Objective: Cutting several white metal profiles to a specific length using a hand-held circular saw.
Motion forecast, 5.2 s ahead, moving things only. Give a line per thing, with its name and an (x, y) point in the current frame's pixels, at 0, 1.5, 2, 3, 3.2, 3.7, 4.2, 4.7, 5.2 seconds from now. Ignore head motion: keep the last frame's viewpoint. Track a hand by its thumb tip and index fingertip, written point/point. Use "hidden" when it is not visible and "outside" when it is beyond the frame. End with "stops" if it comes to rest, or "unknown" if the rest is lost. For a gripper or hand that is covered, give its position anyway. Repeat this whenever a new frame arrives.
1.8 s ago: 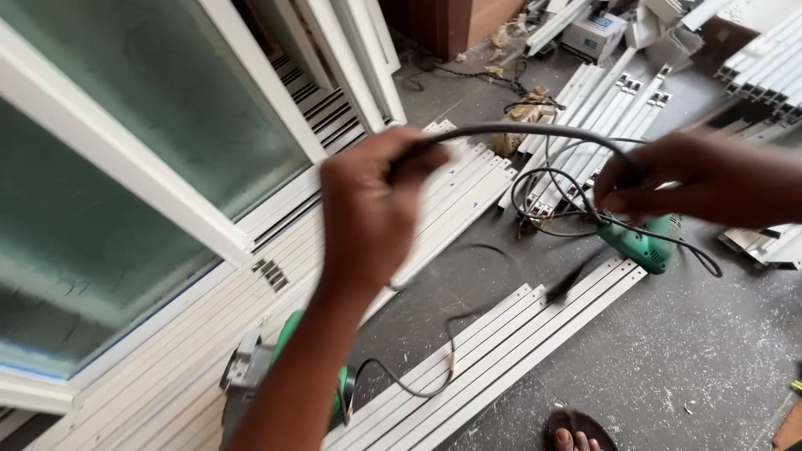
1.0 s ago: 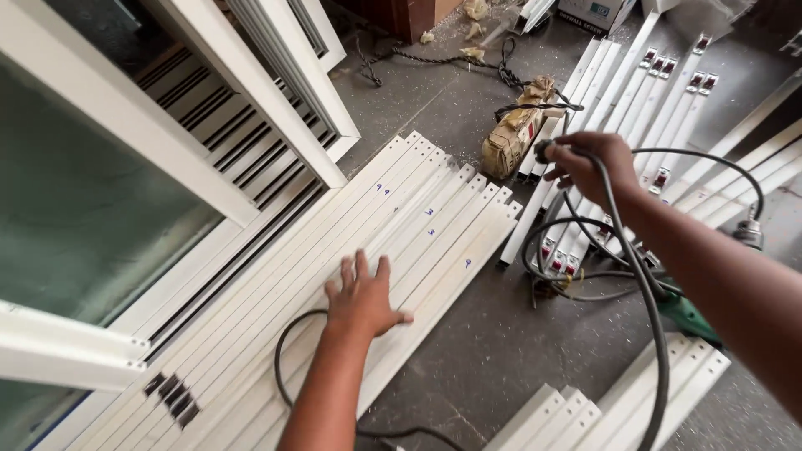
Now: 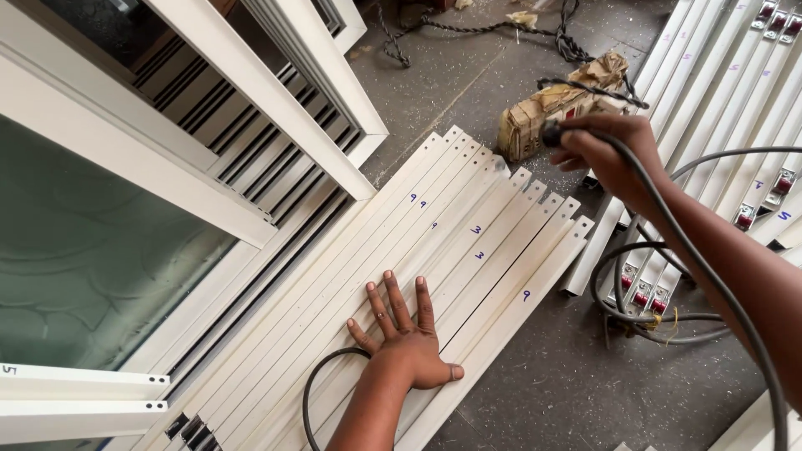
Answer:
black saw power cord with plug: (683, 238) (592, 240) (579, 183) (615, 169) (632, 437) stops
taped brown power strip: (564, 105) (564, 105) (548, 63) (565, 109) (565, 106) (556, 108) (581, 86) (537, 85) (537, 85)
left hand: (462, 373)/(415, 278) (463, 375)/(418, 280) (466, 373)/(416, 282) (461, 384)/(416, 286) (461, 381)/(417, 284) (463, 377)/(417, 282) (475, 379)/(427, 278) (434, 377)/(376, 291) outside
right hand: (573, 135)/(561, 124) (535, 145)/(546, 140) (505, 83)/(516, 78) (542, 107)/(527, 105) (532, 104)/(502, 80) (556, 104)/(544, 86) (573, 78)/(556, 57) (722, 424)/(712, 404) outside

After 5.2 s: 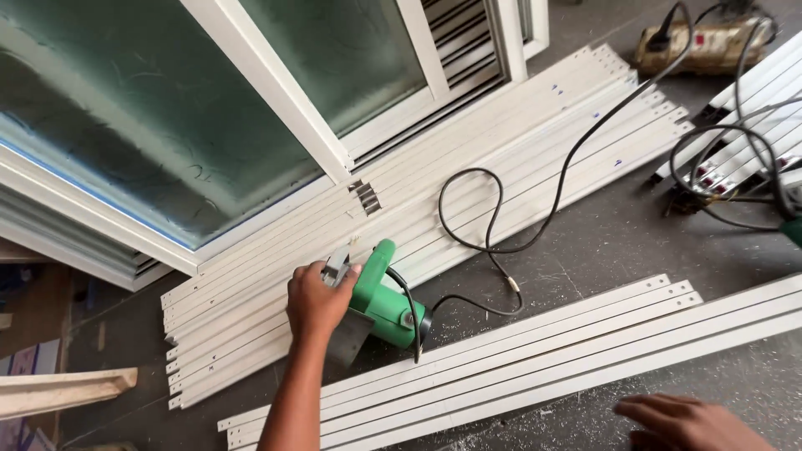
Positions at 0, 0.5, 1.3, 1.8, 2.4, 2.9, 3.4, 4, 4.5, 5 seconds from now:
black saw power cord with plug: (561, 182) (561, 182) (561, 182) (561, 182) (561, 182) (561, 182) (649, 227) (624, 204) stops
green circular saw: (373, 304) (380, 282) outside outside outside (752, 424) stops
bunch of three long white metal profiles: (539, 376) (539, 376) (539, 376) (539, 376) (459, 360) (454, 371) (465, 348) (492, 334) (435, 384) (500, 362)
bunch of three shorter white metal profiles: (464, 355) (464, 355) (464, 355) (429, 337) (438, 329) (428, 343) (435, 325) (449, 322) (434, 351) (473, 332)
left hand: (358, 267)/(322, 262) (389, 257)/(372, 248) (664, 387)/(656, 344) (459, 410)/(425, 315) (455, 389)/(447, 307) (431, 407)/(420, 315) (433, 396)/(417, 309) (441, 383)/(418, 307) (429, 422)/(408, 332) (460, 391)/(449, 307)
right hand: (640, 440)/(617, 402) outside/(639, 415) outside/(622, 444) (623, 429)/(662, 445) (638, 408)/(671, 428) (587, 395)/(571, 303) (763, 240)/(753, 227) (605, 444)/(609, 404) (597, 412)/(576, 327) (580, 406)/(556, 298)

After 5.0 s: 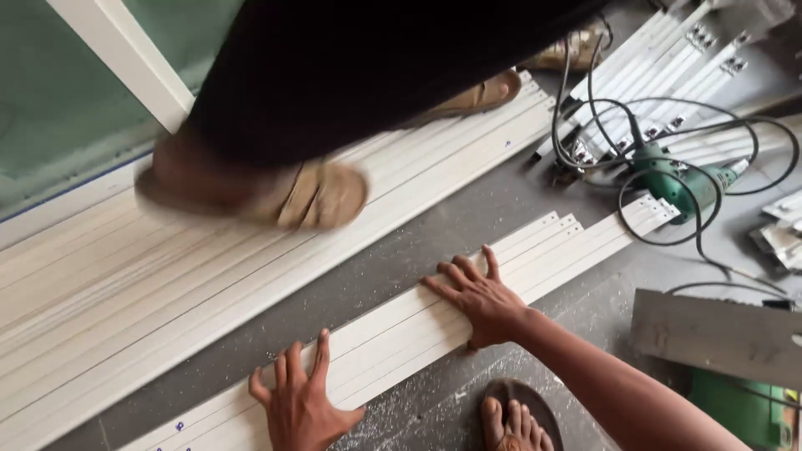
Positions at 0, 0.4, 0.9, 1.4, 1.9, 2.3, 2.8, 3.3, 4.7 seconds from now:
bunch of three long white metal profiles: (401, 353) (370, 360) (363, 379) (358, 381) (342, 393) (343, 396) (349, 396) (346, 396) (355, 390)
bunch of three shorter white metal profiles: (363, 336) (312, 356) (329, 349) (309, 349) stops
left hand: (362, 407)/(325, 322) (370, 392)/(335, 312) (350, 428)/(286, 366) outside outside outside outside outside unknown
right hand: (470, 363)/(424, 275) (476, 349)/(426, 264) (463, 343)/(408, 265) (437, 339)/(418, 307) (434, 337)/(414, 305) (436, 338)/(416, 305) (437, 342)/(417, 310) (436, 341)/(419, 310) (428, 350)/(413, 327)

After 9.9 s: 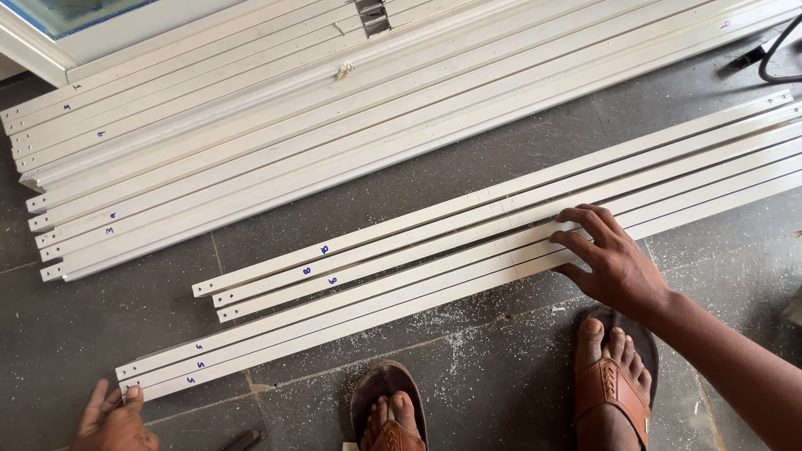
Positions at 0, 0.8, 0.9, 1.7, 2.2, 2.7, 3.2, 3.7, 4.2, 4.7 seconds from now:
green circular saw: hidden hidden hidden outside outside outside outside outside outside (761, 351)
bunch of three long white metal profiles: (474, 273) (474, 272) (474, 273) (486, 265) (486, 264) (494, 258) (485, 235) (464, 233) (474, 234) (483, 238)
left hand: (147, 401)/(134, 389) (105, 397)/(79, 400) (98, 383)/(70, 396) (477, 296)/(442, 253) (475, 296)/(438, 255) (481, 288)/(447, 248) (458, 276)/(426, 235) (457, 264)/(422, 220) (462, 268)/(423, 228) (466, 272)/(426, 232)
right hand: (557, 266)/(551, 238) (557, 265)/(551, 237) (557, 265)/(551, 237) (554, 262)/(546, 236) (547, 265)/(540, 219) (563, 349)/(575, 323) (538, 330)/(545, 313) (532, 326)/(541, 315) (528, 365)/(523, 332) (500, 374)/(497, 346)

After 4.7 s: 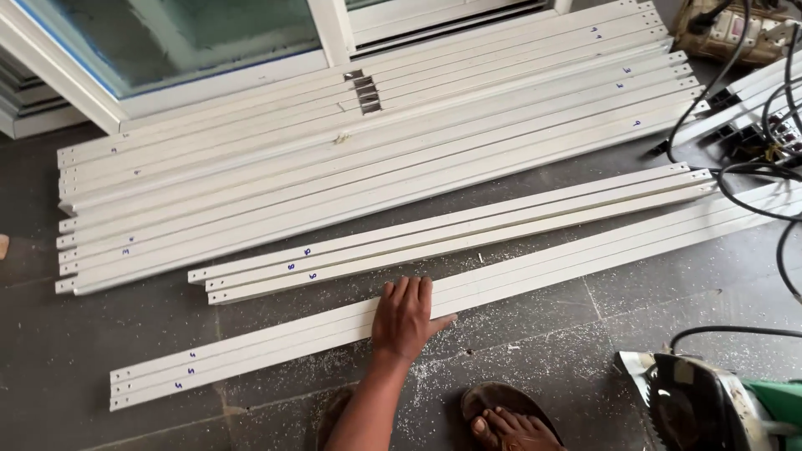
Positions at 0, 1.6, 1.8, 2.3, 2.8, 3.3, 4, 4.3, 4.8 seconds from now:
green circular saw: (721, 407) (632, 346) (623, 321) (608, 329) (632, 333) (610, 334) (598, 332) (593, 331) (592, 327)
bunch of three long white metal profiles: (470, 291) (477, 296) (469, 302) (461, 309) (463, 315) (468, 322) (461, 327) stops
left hand: (454, 321)/(420, 282) (464, 328)/(436, 288) (465, 331)/(436, 290) (468, 335)/(440, 299) (470, 340)/(442, 304) (470, 345)/(444, 312) (467, 354)/(442, 318) stops
right hand: (488, 440)/(487, 411) (689, 417)/(693, 393) (663, 365)/(659, 344) (629, 357)/(636, 359) (664, 379)/(671, 371) (638, 377)/(639, 367) (621, 368)/(620, 369) stops

